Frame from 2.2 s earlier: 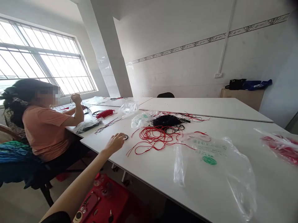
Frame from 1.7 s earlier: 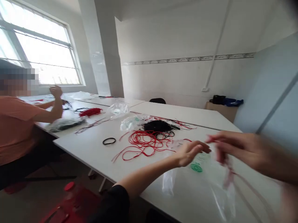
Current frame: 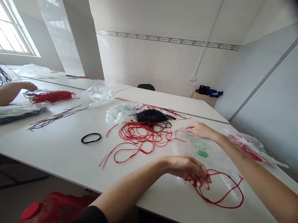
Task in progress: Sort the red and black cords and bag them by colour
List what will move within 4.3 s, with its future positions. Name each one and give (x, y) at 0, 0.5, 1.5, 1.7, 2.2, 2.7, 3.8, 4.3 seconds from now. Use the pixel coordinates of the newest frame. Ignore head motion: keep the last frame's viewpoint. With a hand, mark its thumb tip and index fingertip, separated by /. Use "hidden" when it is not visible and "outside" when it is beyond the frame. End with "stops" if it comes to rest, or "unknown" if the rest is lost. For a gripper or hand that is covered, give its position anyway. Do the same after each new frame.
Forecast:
bunch of red cord loops: (219, 189) (206, 189) (206, 152) (209, 152) (206, 155) (206, 156) (209, 141) (214, 150)
left hand: (205, 178)/(209, 182) (201, 176)/(204, 179) (189, 136)/(191, 139) (190, 134)/(193, 137) (194, 135)/(193, 139) (200, 139)/(206, 143) (184, 126)/(185, 126) (180, 126)/(181, 125)
right hand: (185, 131)/(183, 131) (148, 127)/(155, 128) (226, 135)/(227, 141) (231, 134)/(231, 140) (211, 148)/(208, 144) (206, 150)/(202, 153) (227, 137)/(224, 138) (244, 166)/(238, 160)

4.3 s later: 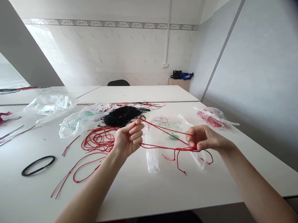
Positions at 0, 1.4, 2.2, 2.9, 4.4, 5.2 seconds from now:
bunch of red cord loops: (170, 141) (167, 137) (169, 129) (164, 151) (168, 171) (166, 167)
left hand: (136, 125)/(135, 124) (133, 122)/(133, 121) (134, 122)/(134, 121) (135, 122)/(134, 121) (153, 143)/(154, 143) (150, 140)/(153, 141)
right hand: (196, 148)/(192, 143) (187, 147)/(179, 134) (198, 124)/(193, 127) (209, 125)/(204, 130) (133, 148)/(133, 147) (138, 113)/(141, 120)

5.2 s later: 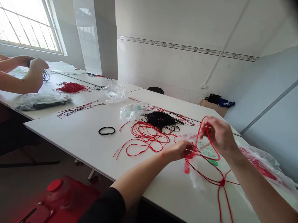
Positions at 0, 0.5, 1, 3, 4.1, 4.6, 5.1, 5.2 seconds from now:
bunch of red cord loops: (214, 177) (216, 173) (232, 171) (210, 182) (216, 171) (226, 173) (221, 174) (221, 174)
left hand: (192, 146)/(196, 148) (203, 146)/(203, 148) (210, 149)/(211, 155) (198, 154)/(197, 154) (197, 146)/(199, 145) (201, 143)/(204, 144) (208, 148)/(211, 154) (208, 149)/(211, 155)
right hand: (206, 119)/(203, 125) (218, 145)/(215, 152) (264, 138)/(256, 145) (160, 133)/(159, 134) (234, 142)/(233, 152) (225, 154)/(223, 154) (214, 152)/(207, 149) (212, 152)/(209, 151)

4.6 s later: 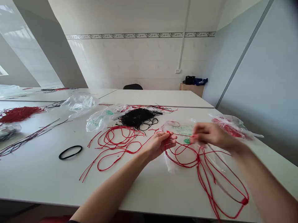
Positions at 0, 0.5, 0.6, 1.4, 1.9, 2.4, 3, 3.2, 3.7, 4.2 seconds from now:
bunch of red cord loops: (193, 158) (190, 161) (190, 160) (184, 147) (184, 146) (182, 146) (180, 153) (180, 150) (182, 147) (183, 147)
left hand: (170, 135)/(173, 135) (175, 139)/(180, 143) (176, 139)/(181, 144) (161, 133)/(159, 128) (160, 130)/(158, 127) (160, 131)/(158, 126) (161, 132)/(159, 127) stops
right hand: (188, 140)/(188, 140) (181, 140)/(175, 140) (180, 141)/(178, 141) (211, 124)/(209, 124) (209, 121)/(208, 125) (207, 123)/(207, 126) (178, 145)/(175, 142) (184, 137)/(183, 139) (211, 123)/(210, 132) (197, 127)/(204, 127)

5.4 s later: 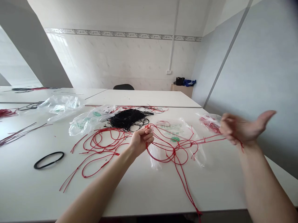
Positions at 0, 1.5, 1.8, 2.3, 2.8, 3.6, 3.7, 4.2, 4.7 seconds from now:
bunch of red cord loops: (171, 147) (184, 147) (177, 154) (170, 159) (164, 164) (173, 148) (175, 147) (173, 145) (174, 144)
red knotted cord loop: (95, 165) (95, 165) (95, 165) (95, 165) (103, 142) (172, 126) (175, 124) (171, 123) hidden
left hand: (149, 133)/(149, 128) (155, 135)/(156, 137) (159, 142)/(161, 143) unknown
right hand: (264, 111)/(220, 120) (188, 127)/(190, 133) (180, 132)/(180, 133) (117, 163)/(121, 163) (111, 137)/(115, 138) (182, 126)/(184, 130) (184, 125)/(185, 128) (181, 128)/(182, 131) (187, 123)/(189, 128)

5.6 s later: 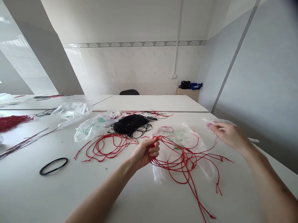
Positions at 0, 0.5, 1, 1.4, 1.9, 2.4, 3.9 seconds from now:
bunch of red cord loops: (176, 157) (176, 161) (178, 159) (175, 165) (176, 168) (176, 168) (176, 170)
left hand: (156, 141)/(157, 142) (157, 139)/(157, 141) (156, 140)/(154, 143) (161, 144)/(165, 140) (168, 153)/(173, 143) (168, 153)/(174, 141) (172, 156)/(176, 158)
right hand: (212, 128)/(211, 131) (185, 148)/(186, 150) (205, 134)/(207, 137) (175, 145)/(175, 150) (170, 148)/(167, 149) (171, 151)/(169, 154) (183, 140)/(183, 144)

